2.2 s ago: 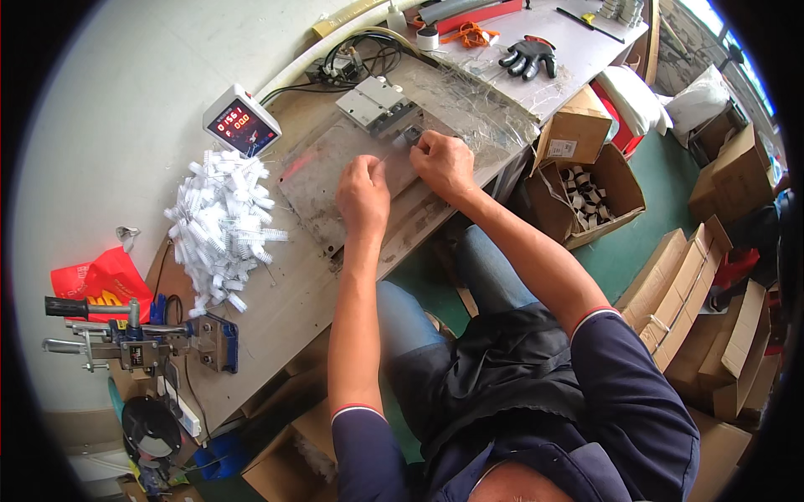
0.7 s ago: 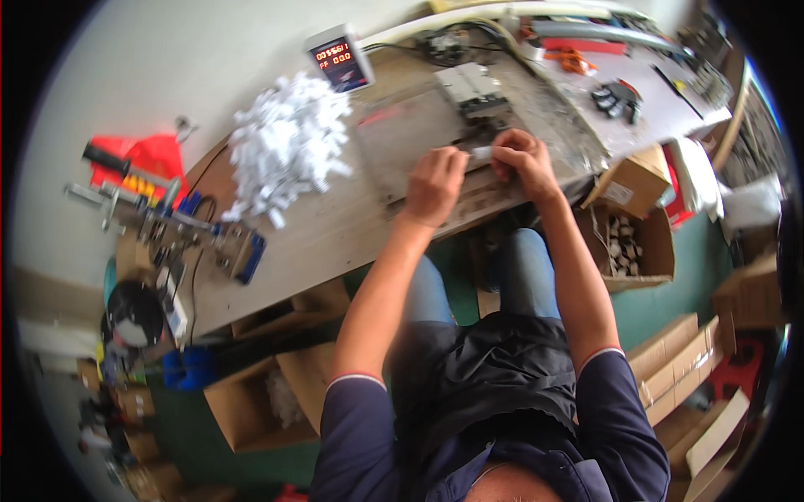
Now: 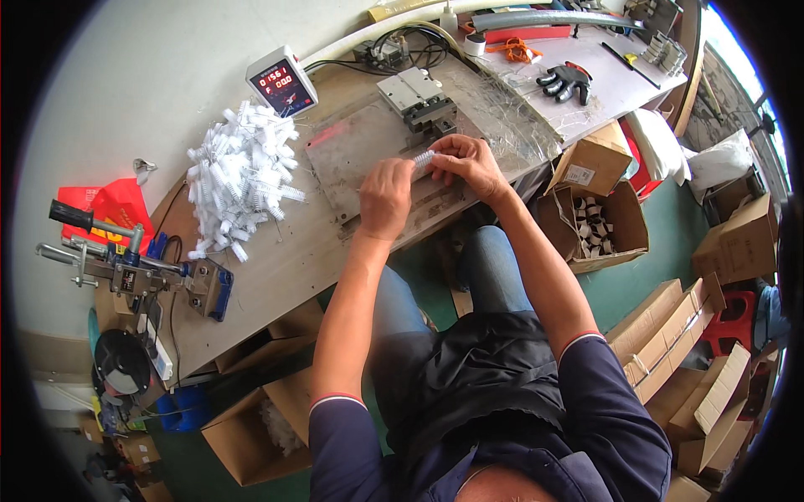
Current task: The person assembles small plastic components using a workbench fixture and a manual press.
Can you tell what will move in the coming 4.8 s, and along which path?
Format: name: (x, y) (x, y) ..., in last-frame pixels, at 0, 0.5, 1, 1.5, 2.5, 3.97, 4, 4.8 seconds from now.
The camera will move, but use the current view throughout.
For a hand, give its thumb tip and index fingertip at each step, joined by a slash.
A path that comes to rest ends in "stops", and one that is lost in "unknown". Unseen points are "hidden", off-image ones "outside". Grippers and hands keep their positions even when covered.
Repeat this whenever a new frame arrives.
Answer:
small white bristle brush: (423, 161) (425, 166) (336, 182) (365, 195) (433, 226) (352, 150) (352, 149) (400, 156)
small white bristle brush: hidden hidden hidden hidden (419, 160) (434, 131) (434, 130) (425, 140)
left hand: (414, 169)/(411, 166) (418, 171)/(416, 164) (340, 178)/(329, 174) (258, 178)/(251, 183) (415, 212)/(433, 197) (359, 148)/(357, 145) (359, 147)/(358, 144) (396, 160)/(395, 151)
right hand: (436, 160)/(431, 153) (436, 162)/(431, 159) (437, 150)/(435, 153) (433, 152)/(431, 155) (436, 174)/(436, 174) (442, 145)/(451, 149) stops

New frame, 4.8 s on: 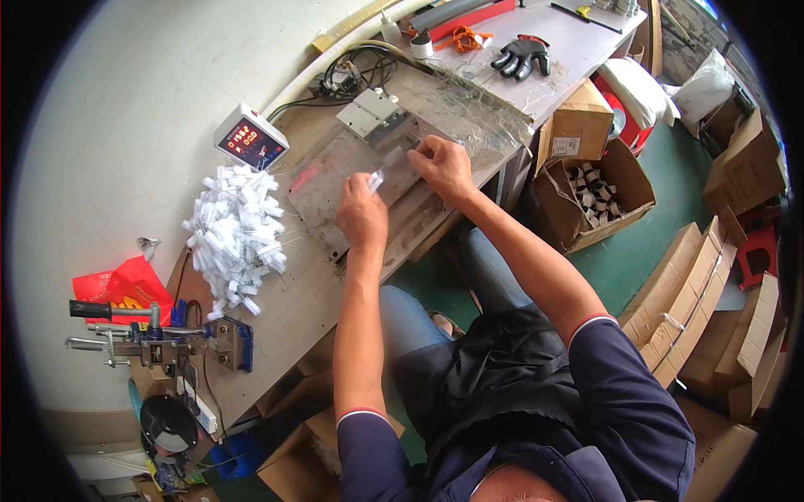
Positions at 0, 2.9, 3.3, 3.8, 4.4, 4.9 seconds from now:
small white bristle brush: (374, 182) (222, 373) (219, 356) (217, 357) (220, 358) (249, 391)
small white bristle brush: (393, 159) (222, 364) (220, 348) (218, 348) (222, 351) hidden
press lever with black grip: (90, 309) hidden (190, 347) (209, 329) (210, 329) (187, 326)
left hand: (371, 186)/(368, 179) (226, 373)/(221, 365) (223, 358)/(222, 351) (224, 357)/(222, 351) (223, 358)/(221, 351) (255, 392)/(248, 390)
right hand: (411, 156)/(419, 158) (121, 354)/(138, 337) (209, 347)/(193, 354) (238, 335)/(229, 341) (241, 348)/(236, 350) (224, 325)/(202, 331)

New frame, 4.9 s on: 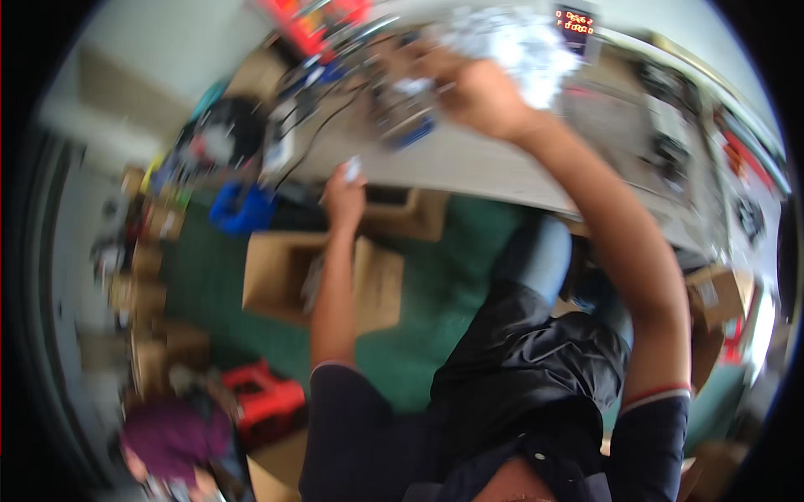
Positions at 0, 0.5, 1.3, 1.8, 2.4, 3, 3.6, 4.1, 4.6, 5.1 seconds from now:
small white bristle brush: hidden hidden hidden hidden (649, 156) (635, 165) (617, 163) (607, 160) (624, 164) (631, 172)
press lever with black grip: (425, 60) hidden hidden hidden hidden hidden hidden hidden outside outside
left hand: (356, 176)/(351, 168) (328, 275)/(311, 267) (526, 117)/(535, 108) (508, 105)/(512, 97) (644, 177)/(648, 174) (627, 190)/(638, 191) (610, 140)/(609, 142) (605, 141)/(600, 145) (620, 140)/(619, 148) (632, 152)/(628, 157)
right hand: (454, 98)/(426, 80) (453, 67)/(430, 22) (609, 181)/(614, 177) (610, 172)/(615, 171) (624, 164)/(621, 169) (629, 175)/(623, 175) (627, 181)/(626, 181) (617, 181)/(621, 179) (636, 180)/(629, 186) (637, 193)/(635, 199)

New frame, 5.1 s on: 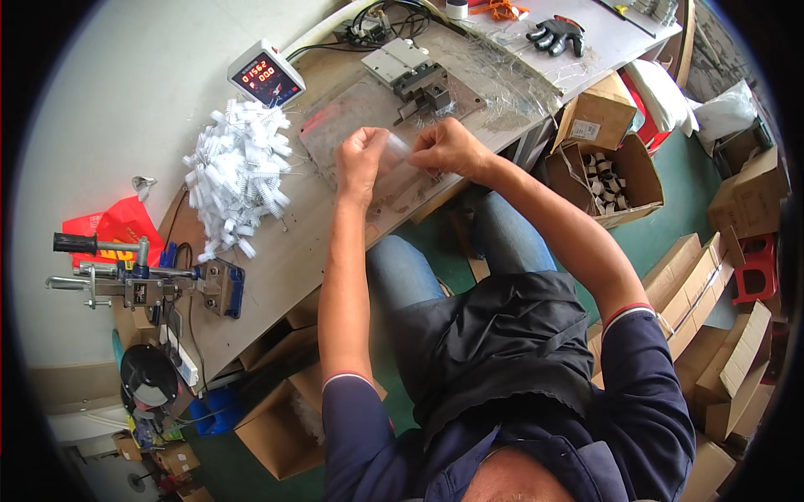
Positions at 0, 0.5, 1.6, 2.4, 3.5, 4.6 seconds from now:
small white bristle brush: (397, 147) (434, 111) (429, 105) (422, 100) (423, 114) (424, 128)
left hand: (384, 129)/(387, 134) (377, 123)/(377, 121) (372, 129)/(369, 129) (399, 120)/(393, 119) (399, 136)/(397, 135) (424, 135)/(419, 130)
right hand: (414, 160)/(420, 165) (446, 126)/(449, 128) (441, 117)/(444, 120) (432, 109)/(442, 117) (439, 107)/(431, 103) (432, 124)/(429, 123)

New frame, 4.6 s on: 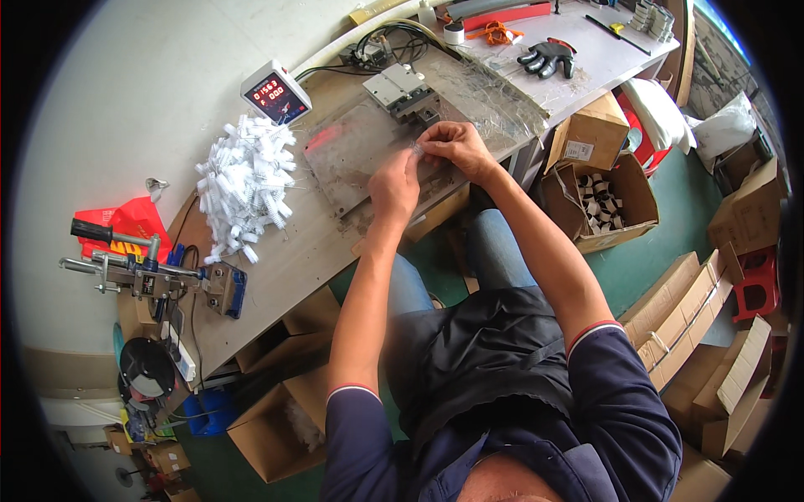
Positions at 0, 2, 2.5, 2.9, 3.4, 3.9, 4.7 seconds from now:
small white bristle brush: (416, 149) (210, 295) (213, 280) stops
press lever with black grip: (92, 231) hidden hidden hidden (186, 268) (195, 265) (209, 261)
left hand: (415, 156)/(412, 151) (209, 303)/(210, 298) (210, 288)/(212, 283) stops
right hand: (423, 146)/(421, 145) (186, 216)/(188, 208) unknown

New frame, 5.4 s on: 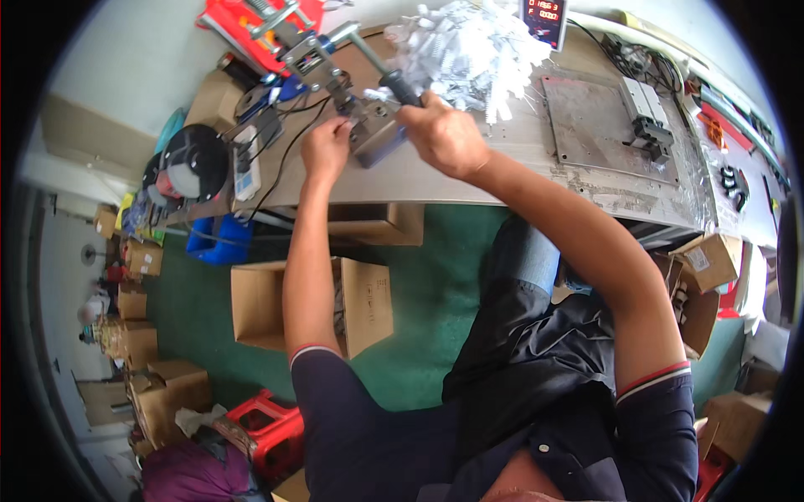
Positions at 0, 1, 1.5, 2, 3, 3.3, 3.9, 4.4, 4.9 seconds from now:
small white bristle brush: hidden hidden hidden hidden (634, 164) (641, 165) (646, 153) stops
press lever with black grip: (403, 90) outside stops
left hand: (349, 124)/(347, 120) (374, 215)/(373, 205) (391, 111)/(383, 83) (395, 77)/(391, 74) (615, 203)/(632, 168) (598, 139)/(601, 118) (591, 118)/(589, 111) (594, 119)/(593, 115) (599, 121)/(596, 116)
right hand: (415, 125)/(406, 121) (580, 144)/(576, 134) (613, 176)/(612, 171) (613, 178)/(614, 173) (627, 177)/(620, 182) (642, 184)/(641, 191) (647, 168)/(647, 175) (650, 170)/(650, 176) (649, 160)/(648, 171)

